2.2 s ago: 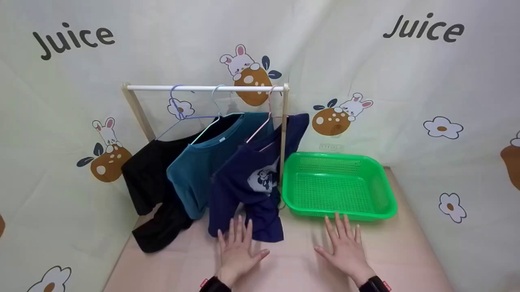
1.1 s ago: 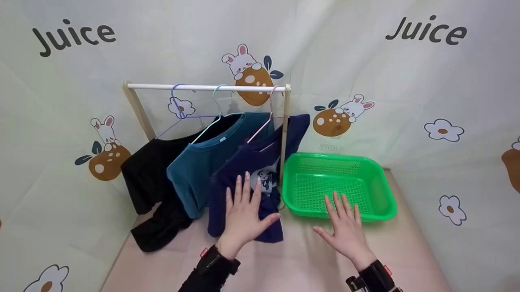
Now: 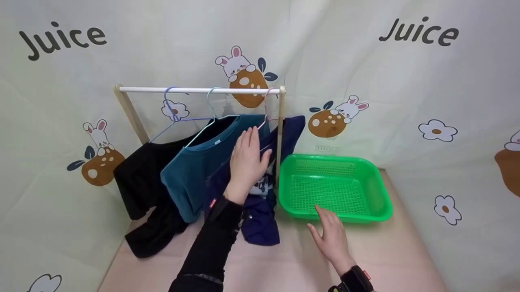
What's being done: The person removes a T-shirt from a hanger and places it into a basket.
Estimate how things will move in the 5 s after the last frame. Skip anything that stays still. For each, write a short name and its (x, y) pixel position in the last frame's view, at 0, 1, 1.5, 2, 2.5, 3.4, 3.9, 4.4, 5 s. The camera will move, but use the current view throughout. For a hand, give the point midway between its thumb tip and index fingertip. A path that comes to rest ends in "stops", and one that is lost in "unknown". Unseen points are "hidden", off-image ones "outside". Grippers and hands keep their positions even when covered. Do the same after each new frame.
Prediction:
navy T-shirt: (262, 185) (264, 176) (256, 166) (244, 176) (241, 188) (232, 191) (242, 188) (255, 192) (265, 198)
pink hanger: (265, 123) (266, 124) (245, 110) (231, 129) (224, 153) (204, 163) (215, 157) (230, 162) (235, 164)
left hand: (259, 140) (261, 126) (238, 117) (223, 133) (217, 157) (195, 163) (209, 159) (225, 161) (228, 166)
right hand: (309, 217) (292, 225) (299, 210) (306, 203) (306, 206) (303, 186) (303, 173) (312, 174) (351, 188)

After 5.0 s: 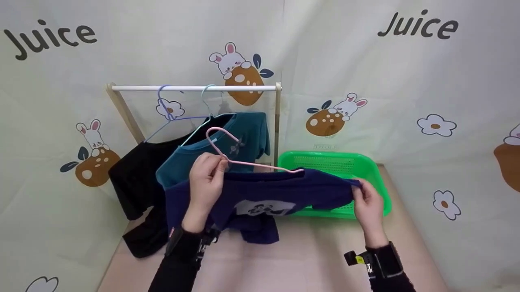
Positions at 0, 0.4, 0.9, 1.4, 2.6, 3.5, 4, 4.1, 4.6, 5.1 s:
navy T-shirt: (256, 200) (262, 201) (265, 200) (275, 209) (265, 219) (265, 219) (264, 219) (263, 219) (258, 218) (259, 218)
pink hanger: (231, 163) (236, 163) (239, 161) (245, 156) (217, 152) (234, 122) (245, 130) stops
left hand: (224, 165) (230, 163) (233, 162) (239, 158) (206, 159) (229, 117) (242, 123) (242, 124) (241, 130) unknown
right hand: (349, 185) (360, 192) (359, 197) (345, 204) (331, 222) (329, 222) (297, 221) (287, 226) (266, 236) (268, 237)

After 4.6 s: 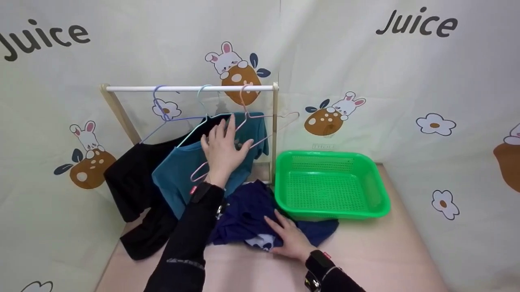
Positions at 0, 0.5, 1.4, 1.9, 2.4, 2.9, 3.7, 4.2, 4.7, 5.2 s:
navy T-shirt: (256, 219) (257, 219) (267, 225) (318, 174) (344, 183) (340, 185) (344, 182) stops
teal T-shirt: (195, 168) (195, 168) (195, 168) (195, 168) (195, 168) (195, 168) (213, 165) (207, 165) (208, 180) (208, 200)
light blue hanger: (206, 119) (206, 119) (206, 119) (206, 119) (206, 119) (206, 119) (204, 119) (194, 122) (193, 147) (195, 177)
right hand: (265, 237) (267, 238) (285, 203) (344, 162) (365, 161) (355, 175) (336, 187) (334, 189) (329, 192) (326, 194)

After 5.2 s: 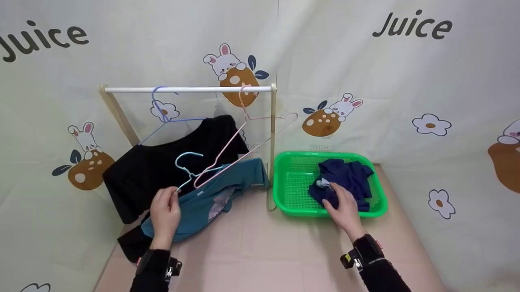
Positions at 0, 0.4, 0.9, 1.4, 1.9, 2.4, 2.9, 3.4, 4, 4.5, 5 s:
teal T-shirt: (207, 200) (209, 206) (227, 205) (233, 208) (238, 213) (242, 211) (242, 212) (240, 225) (244, 228) (242, 232) (242, 232)
light blue hanger: (193, 178) (195, 198) (228, 206) (239, 203) (236, 197) (217, 192) (216, 187) (250, 201) (295, 194) (293, 195) (264, 179)
left hand: (174, 194) (177, 212) (203, 212) (212, 208) (209, 201) (194, 198) (193, 198) (221, 202) (225, 203) (231, 203) (203, 199)
right hand: (324, 194) (313, 197) (288, 209) (288, 208) (304, 202) (319, 199) (318, 202) (301, 203) (336, 200) (335, 200) (333, 190)

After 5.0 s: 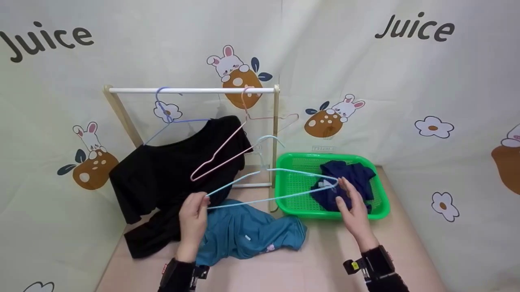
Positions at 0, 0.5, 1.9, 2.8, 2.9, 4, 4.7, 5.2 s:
teal T-shirt: (245, 233) (245, 233) (245, 233) (240, 232) (239, 233) (256, 212) (308, 177) (307, 185)
black T-shirt: (173, 178) (173, 178) (173, 178) (173, 178) (173, 178) (173, 178) (182, 181) (192, 183)
light blue hanger: (266, 180) (203, 152) (223, 131) (232, 131) stops
left hand: (205, 200) (157, 192) (171, 160) (157, 158) (154, 159) (144, 158) (143, 159) (148, 164)
right hand: (335, 192) (329, 197) (277, 228) (262, 239) (263, 241) (284, 185) (328, 156) (319, 181)

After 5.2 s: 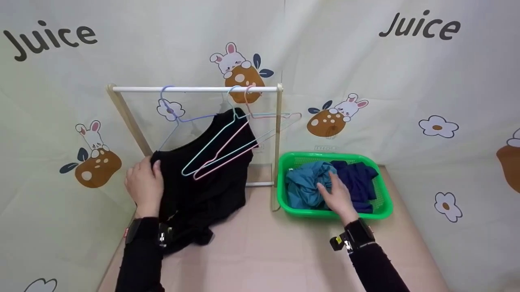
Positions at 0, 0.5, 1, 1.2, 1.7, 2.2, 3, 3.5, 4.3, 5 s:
black T-shirt: (195, 183) (194, 184) (195, 189) (198, 196) (202, 214) (212, 215) (228, 218) (233, 217) (237, 224) (248, 236)
purple hanger: (179, 124) (179, 122) (181, 138) (178, 153) (192, 190) (221, 210) (238, 202) (228, 196) (244, 201) (264, 194)
left hand: (151, 162) (145, 162) (145, 177) (145, 191) (154, 218) (175, 221) (199, 209) (192, 208) (203, 207) (202, 204)

